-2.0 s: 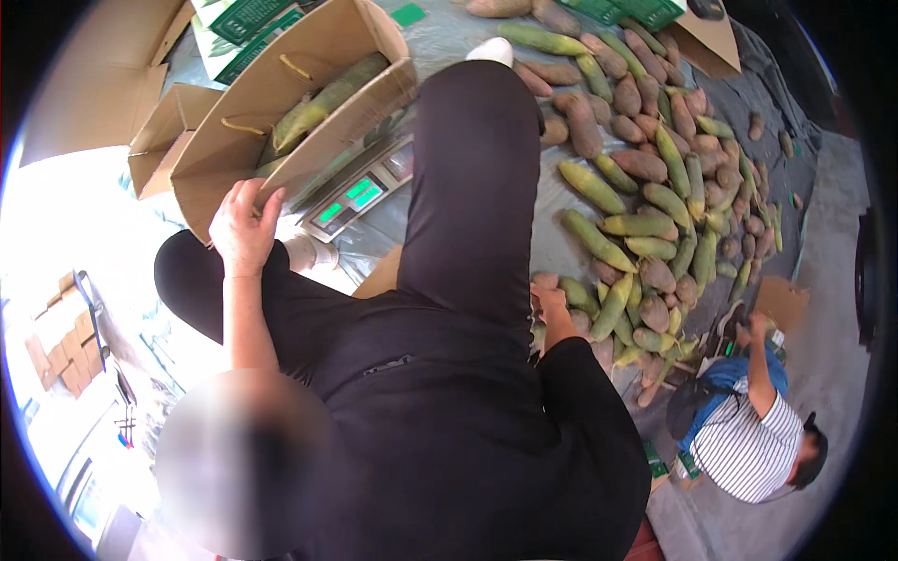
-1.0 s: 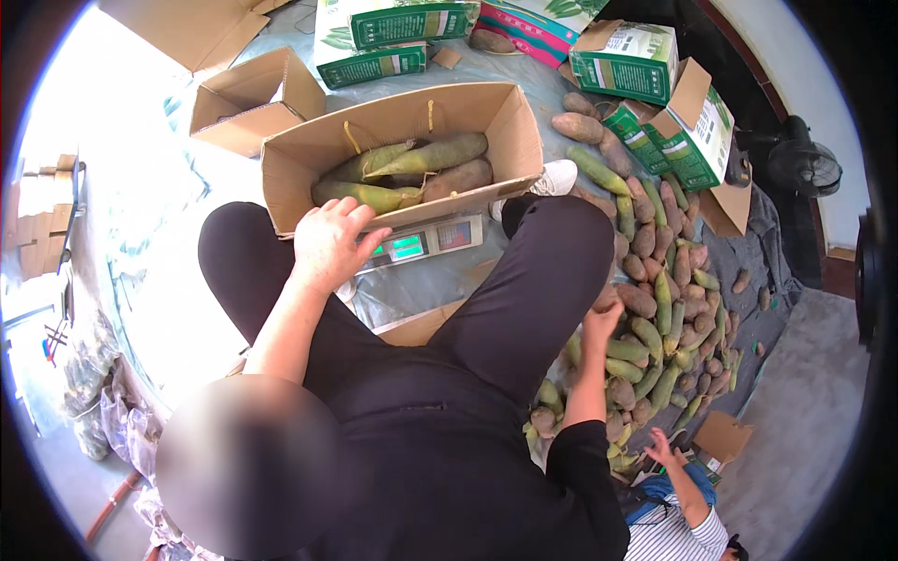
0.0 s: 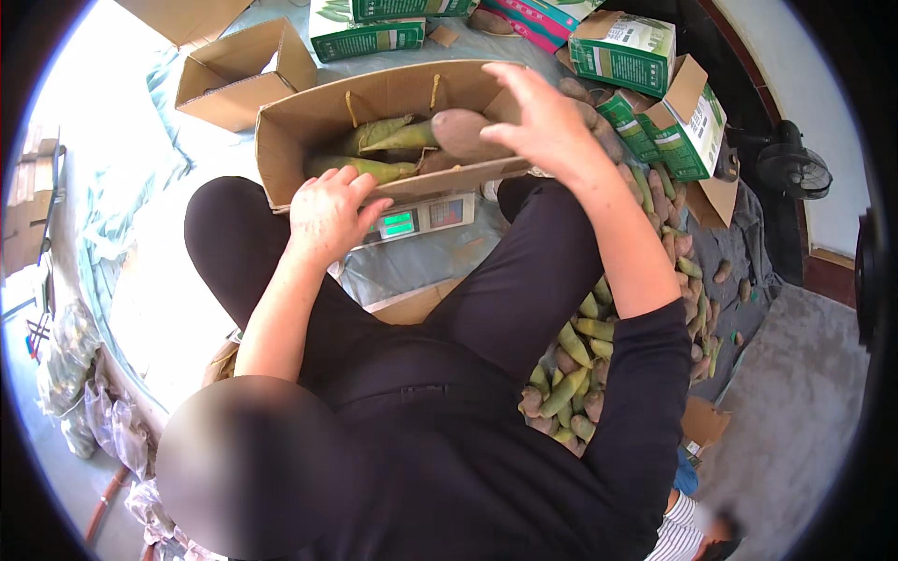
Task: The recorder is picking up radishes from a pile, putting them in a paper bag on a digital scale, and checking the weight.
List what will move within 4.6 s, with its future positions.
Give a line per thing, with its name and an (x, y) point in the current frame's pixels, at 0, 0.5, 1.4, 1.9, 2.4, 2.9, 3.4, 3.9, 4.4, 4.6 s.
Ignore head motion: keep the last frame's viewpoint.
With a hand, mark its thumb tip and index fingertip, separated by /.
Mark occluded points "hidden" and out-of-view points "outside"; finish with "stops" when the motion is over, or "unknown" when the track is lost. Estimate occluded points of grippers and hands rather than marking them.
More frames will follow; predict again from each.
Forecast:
green radish: (564, 393) (564, 393) (564, 393) (563, 385) (551, 380) (555, 317) (625, 130) (382, 137) (369, 123) (369, 123)
left hand: (386, 204)/(367, 192) (380, 198)/(370, 175) (289, 160)/(291, 130) (276, 162)/(275, 136) (289, 167)/(287, 139) (307, 173)/(299, 144) stops
right hand: (494, 126)/(498, 71) (594, 244)/(599, 231) (521, 374)/(526, 368) (545, 392)/(561, 400) (536, 376)/(534, 383) (538, 338)/(542, 337) (624, 207)/(641, 168) (453, 133)/(456, 78) (559, 102)/(564, 87) (563, 100)/(566, 86)

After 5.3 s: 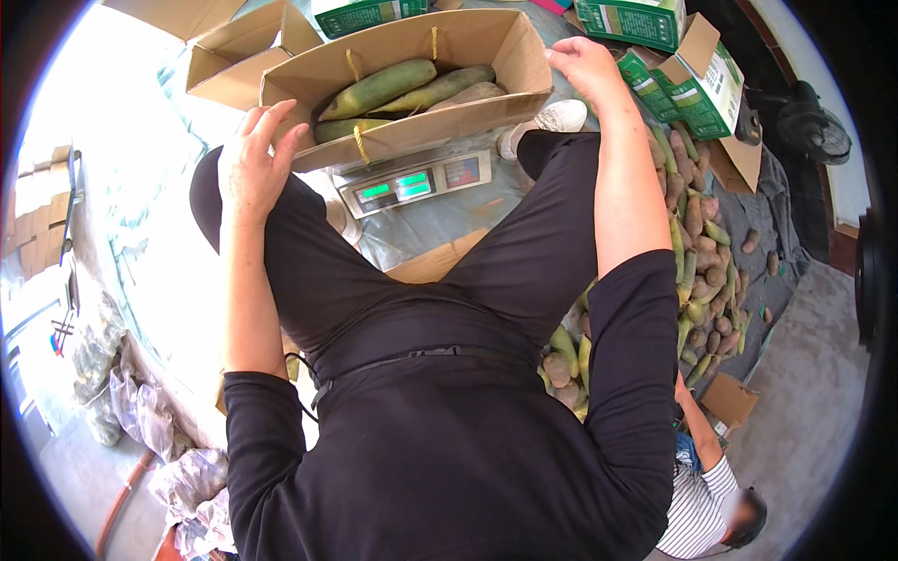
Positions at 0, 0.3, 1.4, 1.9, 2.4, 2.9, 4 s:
cardboard gift box with yellow handles: (406, 88) (404, 90) (405, 84) (341, 79) (223, 165) (242, 223) (224, 229)
left hand: (301, 126)/(292, 103) (291, 127)/(283, 103) (289, 123)/(281, 137) (232, 125)/(225, 139) (155, 248)/(158, 253) (183, 306)/(185, 314) (230, 267)/(229, 259)
right hand: (543, 52)/(553, 46) (538, 65)/(551, 62) (544, 77)/(558, 84) (476, 49)/(494, 61) (277, 105)/(294, 102) (325, 122)/(336, 123) (463, 106)/(466, 109)

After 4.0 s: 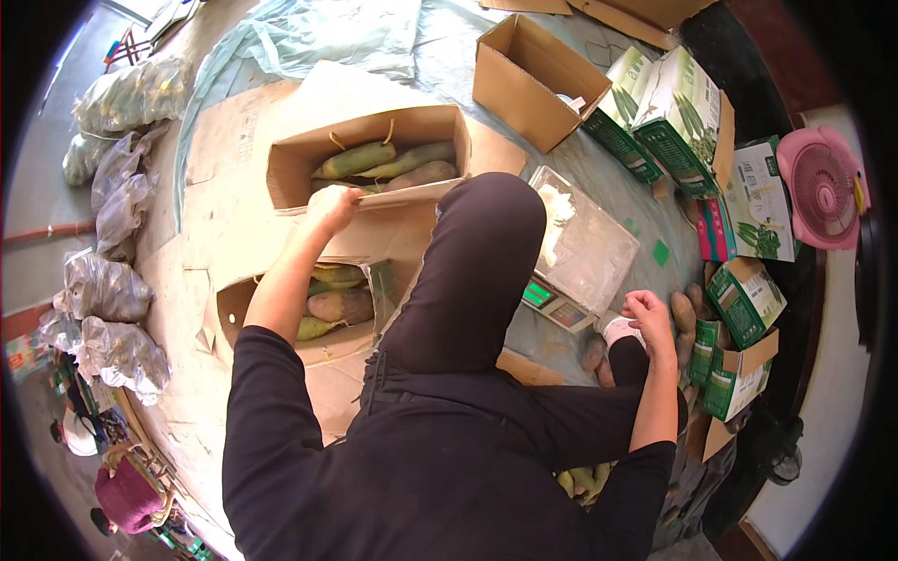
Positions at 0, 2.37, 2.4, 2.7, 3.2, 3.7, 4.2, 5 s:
cardboard gift box with yellow handles: (368, 160) (269, 225) (269, 225) (269, 225) (273, 226) (281, 264) (282, 352) hidden
cardboard gift box with yellow handles: (316, 311) (289, 405) (290, 406) (292, 431) (321, 495) (321, 495) (321, 495) hidden
left hand: (357, 206)/(360, 197) (285, 434)/(295, 427) (287, 436)/(296, 429) (269, 392)/(265, 395) (275, 272)/(284, 257) (284, 318)/(294, 309) (298, 400)/(297, 399) (358, 302)/(363, 296)

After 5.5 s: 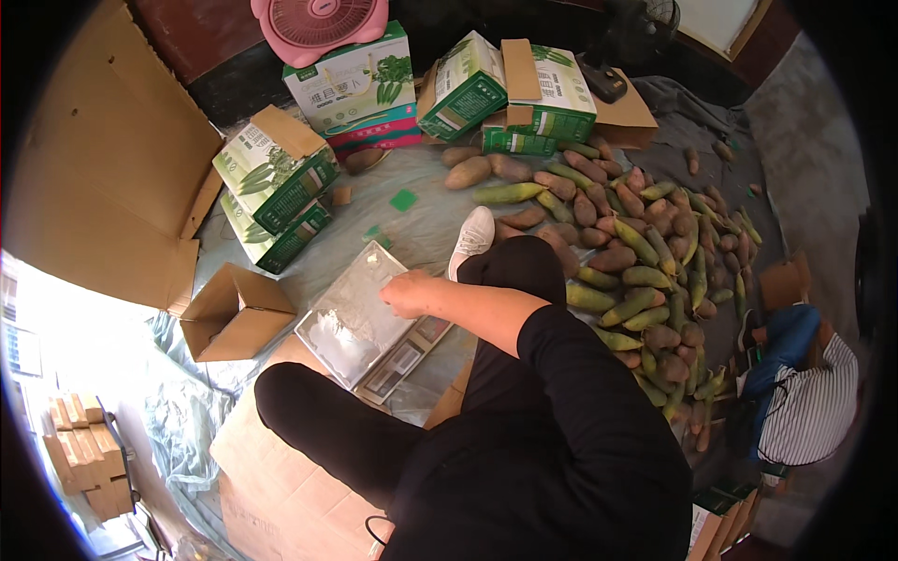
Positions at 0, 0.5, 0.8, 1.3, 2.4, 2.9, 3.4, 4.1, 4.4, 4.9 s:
cardboard gift box with yellow handles: (547, 90) (547, 90) (547, 90) (547, 90) (547, 91) (561, 97) (592, 175) (610, 174) (545, 125) (375, 247)
left hand: (388, 476)/(388, 473) (387, 474)/(387, 472) (353, 481)/(354, 478) (258, 361)/(257, 347) (272, 359)/(268, 353) (273, 357)/(268, 354) (272, 365)/(266, 359) (271, 376)/(263, 369) (269, 378)/(261, 372) (262, 389)/(253, 385)
right hand: (398, 311)/(394, 303) (399, 315)/(395, 307) (385, 317)/(378, 308) (391, 202)/(383, 191) (504, 126)/(516, 128) (541, 122)/(542, 133) (623, 230)/(609, 238) (663, 229)/(655, 234) (634, 178)/(626, 187) (449, 152)/(465, 172)

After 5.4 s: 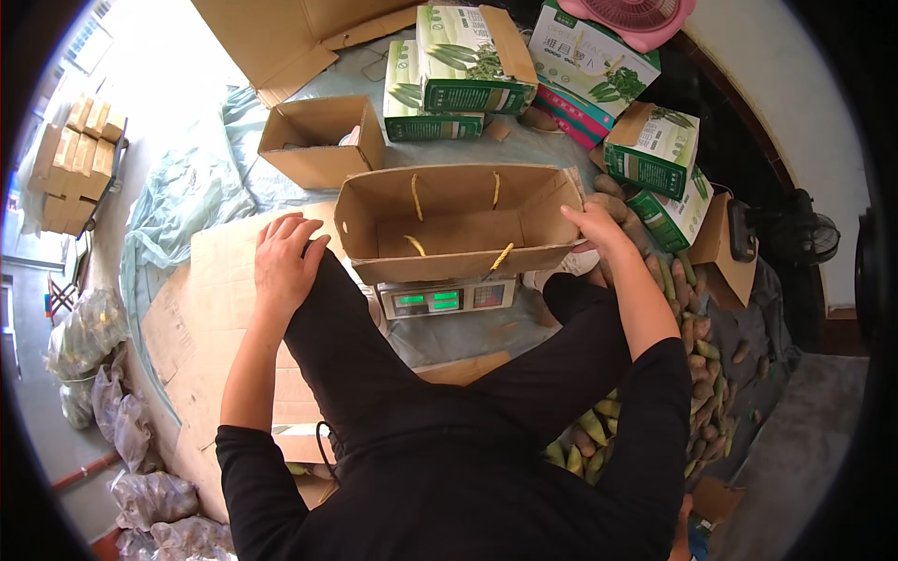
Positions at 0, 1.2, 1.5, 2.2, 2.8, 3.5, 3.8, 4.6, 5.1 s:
reddish-brown root vegetable: hidden hidden hidden hidden (625, 288) (462, 183) (464, 193) (468, 218) (468, 218)
left hand: (324, 237)/(318, 225) (478, 264)/(482, 244) (468, 267)/(454, 258) (450, 267)/(441, 260) (449, 264)/(441, 257) (445, 261)/(435, 254) (444, 260)/(432, 255) (440, 263)/(432, 256) (442, 269)/(433, 264)
right hand: (563, 205)/(568, 208) (571, 370)/(572, 371) (585, 343)/(590, 343) (592, 339)/(602, 335) (628, 294)/(642, 283) (504, 215)/(506, 190) (496, 222)/(497, 204) (605, 332)/(615, 329) (592, 325)/(612, 317)

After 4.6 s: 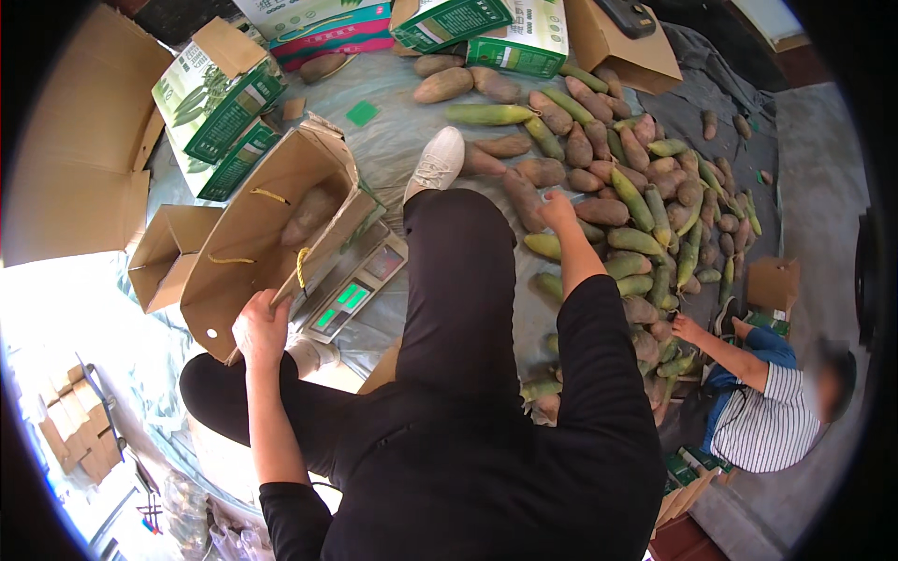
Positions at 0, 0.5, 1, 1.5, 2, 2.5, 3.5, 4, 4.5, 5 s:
cardboard gift box with yellow handles: (276, 238) (271, 239) (272, 238) (270, 245) (260, 267) (265, 257) (277, 259) stops
reddish-brown root vegetable: (525, 201) (518, 185) (516, 192) (489, 134) (225, 215) (289, 260) hidden hidden hidden hidden
green radish: (550, 288) (550, 288) (550, 288) (550, 288) (550, 288) (550, 288) (550, 288) (550, 288) (591, 302) (585, 297)
left hand: (286, 300)/(278, 298) (289, 304)/(282, 304) (291, 303)/(284, 302) (293, 298)/(283, 300) (290, 306)/(282, 304) (281, 314)/(275, 311) (277, 313)/(269, 310) stops
right hand: (534, 206)/(545, 194) (517, 206)/(534, 183) (515, 215)/(533, 198) (492, 146)/(511, 106) (285, 215)/(260, 169) (312, 250)/(298, 237) (338, 129)/(335, 105) (534, 232)/(538, 228) (532, 294)/(535, 292) (579, 303)/(587, 299)

